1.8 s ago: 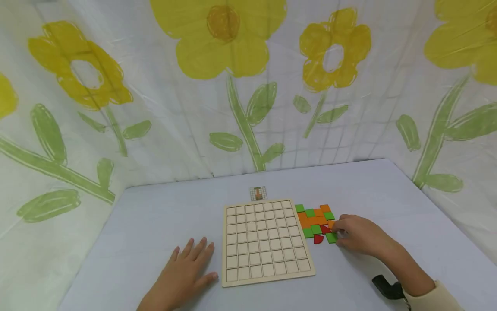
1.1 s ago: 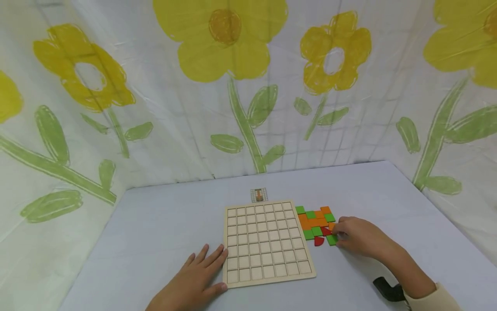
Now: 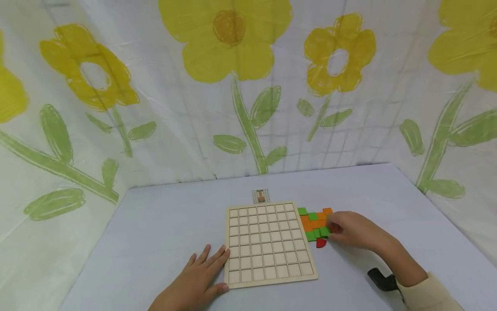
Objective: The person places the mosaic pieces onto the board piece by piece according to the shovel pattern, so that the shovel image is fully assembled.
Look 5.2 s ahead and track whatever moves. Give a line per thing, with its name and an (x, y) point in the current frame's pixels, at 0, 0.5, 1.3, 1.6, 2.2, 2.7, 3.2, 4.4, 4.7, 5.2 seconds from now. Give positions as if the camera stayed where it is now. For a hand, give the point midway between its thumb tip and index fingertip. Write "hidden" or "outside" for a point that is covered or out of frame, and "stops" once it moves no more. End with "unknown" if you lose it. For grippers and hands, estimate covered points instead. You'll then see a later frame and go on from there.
green square tile: (325, 232) (310, 222) (294, 220) (292, 219) (290, 216) (276, 212) (265, 209) (252, 211) stops
right hand: (326, 236) (311, 226) (294, 223) (293, 221) (291, 220) (276, 214) (268, 212) (251, 215) (251, 215) (272, 206)

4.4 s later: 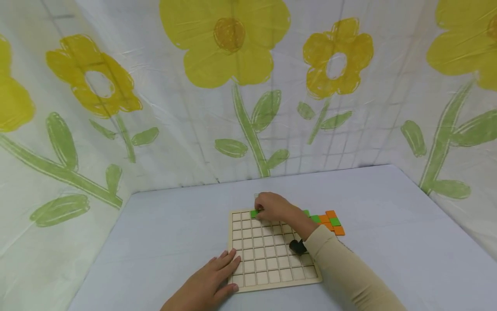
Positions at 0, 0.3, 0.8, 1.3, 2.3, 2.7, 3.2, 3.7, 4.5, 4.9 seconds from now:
green square tile: (306, 213) (306, 213) (306, 213) (306, 213) (304, 212) (301, 208) (294, 206) (290, 207) (275, 211) (272, 211)
right hand: (254, 218) (253, 218) (274, 209) (302, 213) (302, 209) (299, 204) (292, 203) (287, 204) (274, 207) (270, 208)

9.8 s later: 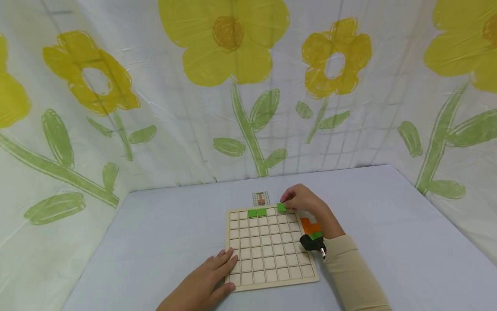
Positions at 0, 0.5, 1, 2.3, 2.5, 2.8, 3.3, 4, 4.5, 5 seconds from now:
green square tile: (281, 207) (276, 209) (273, 210) stops
orange square tile: hidden (326, 210) (326, 210) (326, 210) (326, 210) (326, 210) (324, 210) (323, 209) (313, 211) (303, 218)
right hand: (280, 205) (274, 206) (271, 207) (302, 209) (318, 210) (328, 212) (324, 213) (322, 212) (313, 213) (302, 219)

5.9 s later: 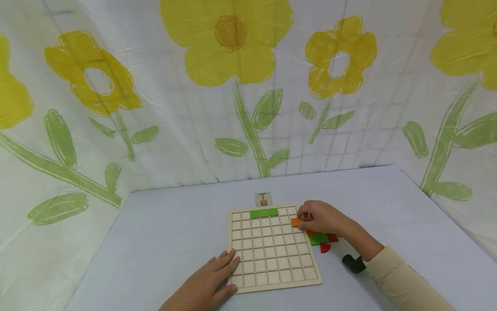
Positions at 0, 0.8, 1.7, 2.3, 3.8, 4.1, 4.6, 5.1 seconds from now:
orange square tile: (296, 222) (288, 224) (282, 224) (273, 225) (265, 222) stops
right hand: (295, 225) (285, 225) (280, 226) (271, 226) (264, 226) (264, 226) (278, 229) (321, 223)

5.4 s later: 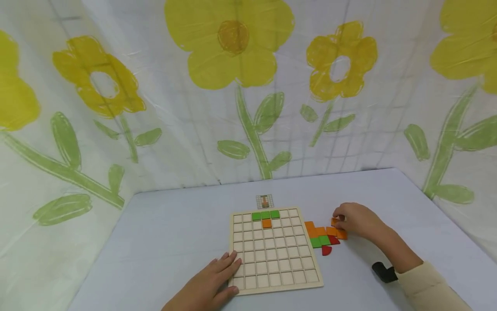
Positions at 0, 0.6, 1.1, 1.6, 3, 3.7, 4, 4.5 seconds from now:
orange square tile: (335, 221) (333, 222) (328, 219) (322, 219) (297, 232) (291, 234) (285, 235) (278, 236)
right hand: (332, 225) (333, 227) (327, 223) (322, 223) (297, 236) (289, 236) (283, 238) (277, 239)

